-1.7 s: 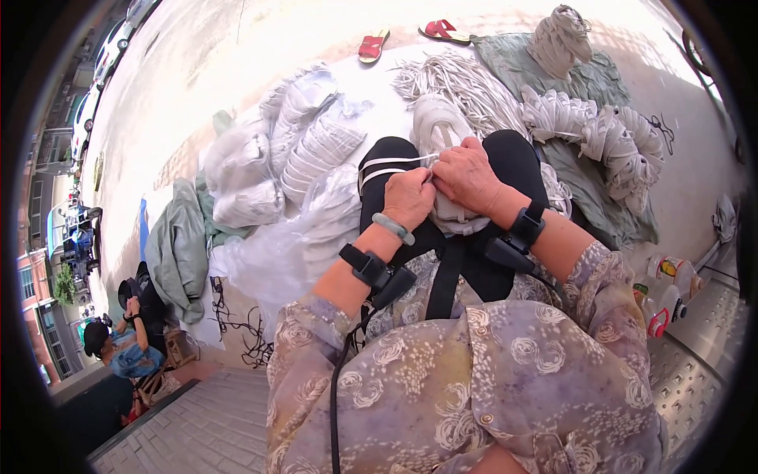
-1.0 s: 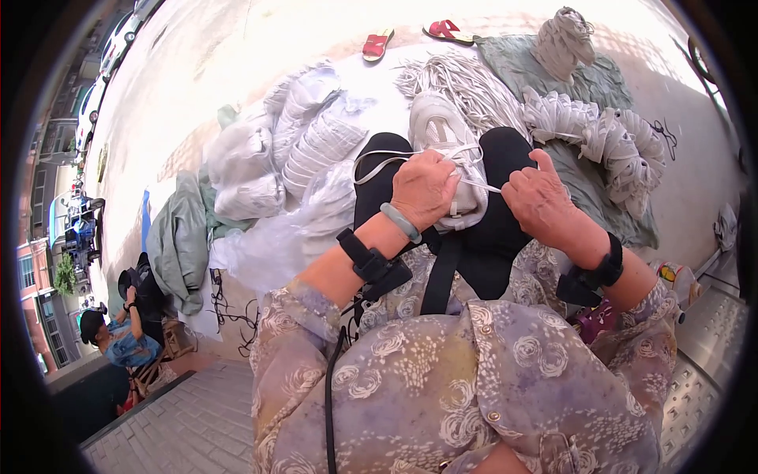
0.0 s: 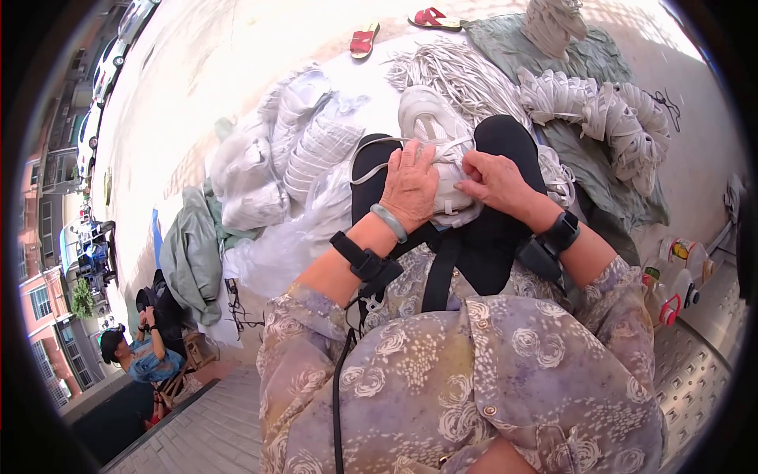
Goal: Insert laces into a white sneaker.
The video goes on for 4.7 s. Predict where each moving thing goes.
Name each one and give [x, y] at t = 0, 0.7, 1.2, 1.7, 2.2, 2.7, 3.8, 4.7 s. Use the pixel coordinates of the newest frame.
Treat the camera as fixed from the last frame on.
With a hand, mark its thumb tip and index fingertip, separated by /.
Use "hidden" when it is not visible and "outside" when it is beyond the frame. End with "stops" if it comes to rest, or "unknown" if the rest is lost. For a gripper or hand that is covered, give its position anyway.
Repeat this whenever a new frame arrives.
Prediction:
left hand: [431, 184]/[430, 172] [435, 179]/[434, 174] [438, 176]/[440, 165] [418, 148]/[418, 135] [433, 163]/[438, 147] [417, 163]/[422, 149] [417, 159]/[422, 149] [431, 159]/[436, 152]
right hand: [461, 187]/[474, 175] [464, 187]/[473, 171] [460, 172]/[456, 165] [501, 171]/[500, 170] [480, 155]/[473, 147] [456, 155]/[449, 149] [468, 158]/[459, 154] [508, 151]/[507, 154]

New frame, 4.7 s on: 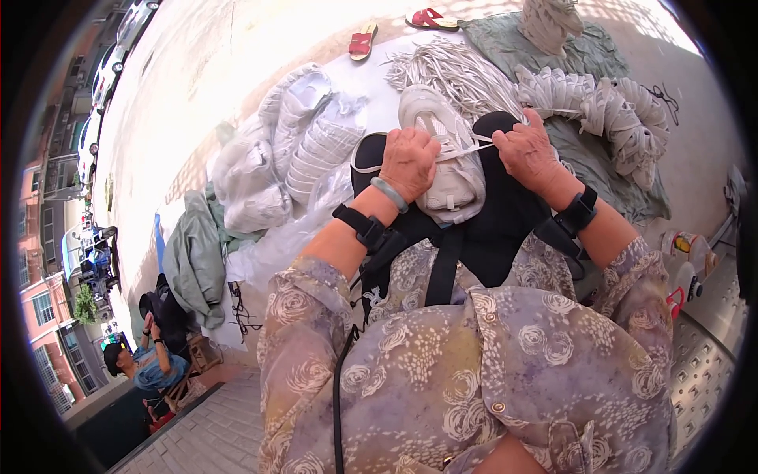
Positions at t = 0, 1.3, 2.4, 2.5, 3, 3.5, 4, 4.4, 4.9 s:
left hand: [430, 157]/[435, 150] [355, 136]/[359, 129] [400, 159]/[402, 157] [407, 162]/[406, 159] [426, 181]/[410, 167] [413, 184]/[402, 170] [429, 181]/[428, 171] [450, 165]/[447, 160] [453, 170]/[450, 164]
right hand: [506, 147]/[505, 149] [588, 147]/[587, 137] [613, 187]/[619, 196] [622, 190]/[627, 199] [579, 207]/[587, 200] [499, 184]/[500, 186] [464, 191]/[477, 169] [464, 182]/[470, 160] [469, 179]/[469, 160]

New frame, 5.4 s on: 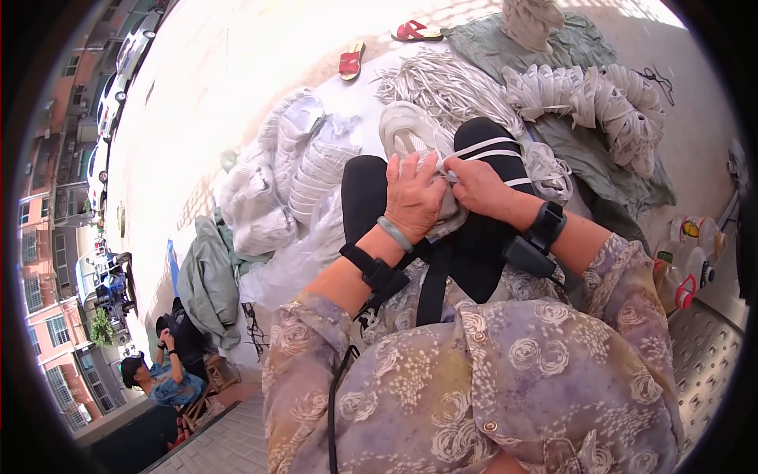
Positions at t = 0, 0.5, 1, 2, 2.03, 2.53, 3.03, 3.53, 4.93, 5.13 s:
white shoelace: [442, 166] [446, 166] [432, 174] [430, 169] [427, 170] [425, 174] [427, 169] [427, 169] [418, 222] [413, 244]
left hand: [439, 191]/[439, 183] [441, 176]/[437, 168] [354, 260]/[354, 253] [408, 200]/[398, 199] [407, 200]/[398, 200] [415, 203]/[406, 205] [429, 211]/[418, 214] [422, 214]/[417, 227] [391, 261]/[387, 265] [378, 259]/[382, 262]
right hand: [454, 185]/[452, 173] [456, 178]/[445, 169] [458, 187]/[459, 161] [445, 161]/[447, 157] [444, 161]/[446, 159] [440, 167]/[442, 165] [448, 156]/[446, 149] [451, 152]/[449, 146] [404, 211]/[411, 212] [431, 235]/[431, 248]

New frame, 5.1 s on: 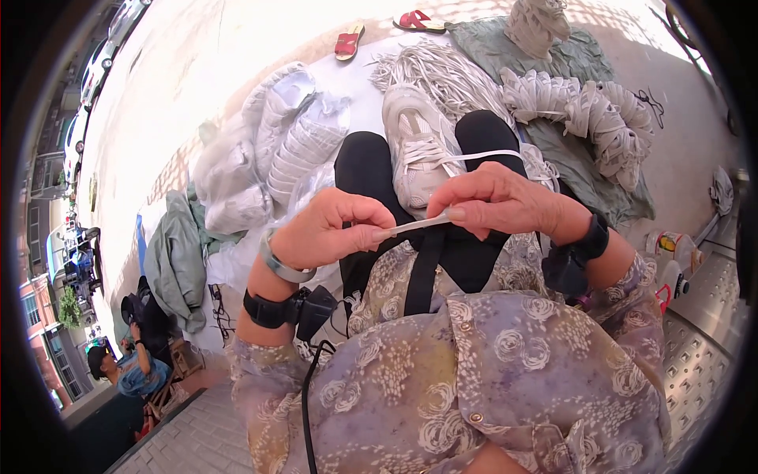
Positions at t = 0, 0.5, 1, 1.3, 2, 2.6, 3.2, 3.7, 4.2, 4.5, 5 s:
white shoelace: [426, 220] [493, 153] [504, 159] [459, 159] [469, 161] [429, 151] [425, 145] [425, 148] [422, 152] [432, 138] [421, 153]
left hand: [384, 234]/[387, 238] [454, 148]/[449, 146] [472, 145]/[475, 137] [564, 242]/[573, 236] [453, 158]/[454, 154] [420, 184]/[419, 170] [417, 169]/[417, 163] [416, 173]/[417, 163] [413, 176]/[416, 167] [429, 166]/[424, 157] [414, 177]/[408, 170]
right hand: [452, 211]/[443, 227] [712, 162]/[705, 142] [713, 171]/[707, 146] [704, 131]/[696, 111] [544, 105]/[539, 104] [449, 173]/[447, 166] [444, 167]/[439, 161] [442, 162]/[438, 156] [435, 168]/[434, 166] [447, 156]/[447, 160] [438, 183]/[433, 176]

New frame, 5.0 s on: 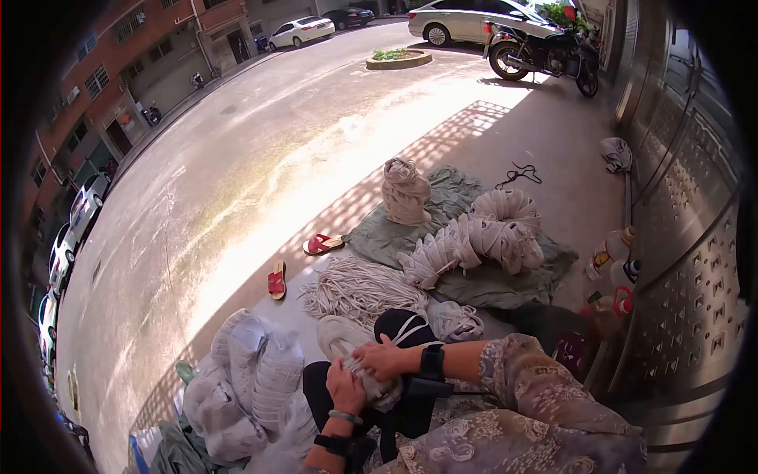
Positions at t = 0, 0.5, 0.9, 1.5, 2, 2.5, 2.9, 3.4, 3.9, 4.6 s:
left hand: [359, 379]/[352, 376] [290, 424]/[283, 424] [344, 385]/[343, 382] [340, 384]/[340, 385] [342, 385]/[341, 386] [278, 423]/[276, 421] [260, 460]/[259, 460] [237, 451]/[246, 457] [224, 446]/[232, 451] [237, 454]/[240, 461]
right hand: [377, 376]/[371, 373] [374, 323]/[372, 321] [382, 319]/[378, 318] [375, 329]/[378, 332] [362, 305]/[362, 303] [373, 349]/[370, 347] [385, 359]/[383, 354] [402, 357]/[396, 353] [459, 290]/[451, 290] [470, 262]/[466, 260]

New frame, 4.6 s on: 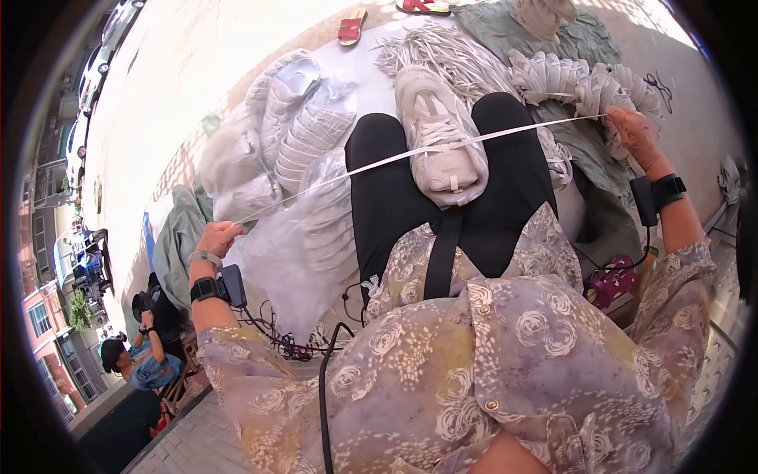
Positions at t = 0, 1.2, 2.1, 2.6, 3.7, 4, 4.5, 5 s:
white shoelace: [441, 143] [441, 137] [439, 137] [440, 138] [437, 134] [430, 136] [428, 131] [451, 141]
left hand: [239, 226]/[240, 235] [407, 138]/[407, 153] [406, 153]/[408, 153] [413, 152]/[412, 155] [446, 176]/[426, 145] [435, 173]/[422, 150] [426, 165]/[426, 154] [436, 166]/[424, 160]
right hand: [614, 117]/[610, 111] [474, 136]/[473, 138] [472, 136]/[470, 132] [469, 138]/[473, 137] [460, 158]/[462, 151] [442, 161]/[444, 158] [439, 158]/[440, 158] [599, 210]/[603, 208]

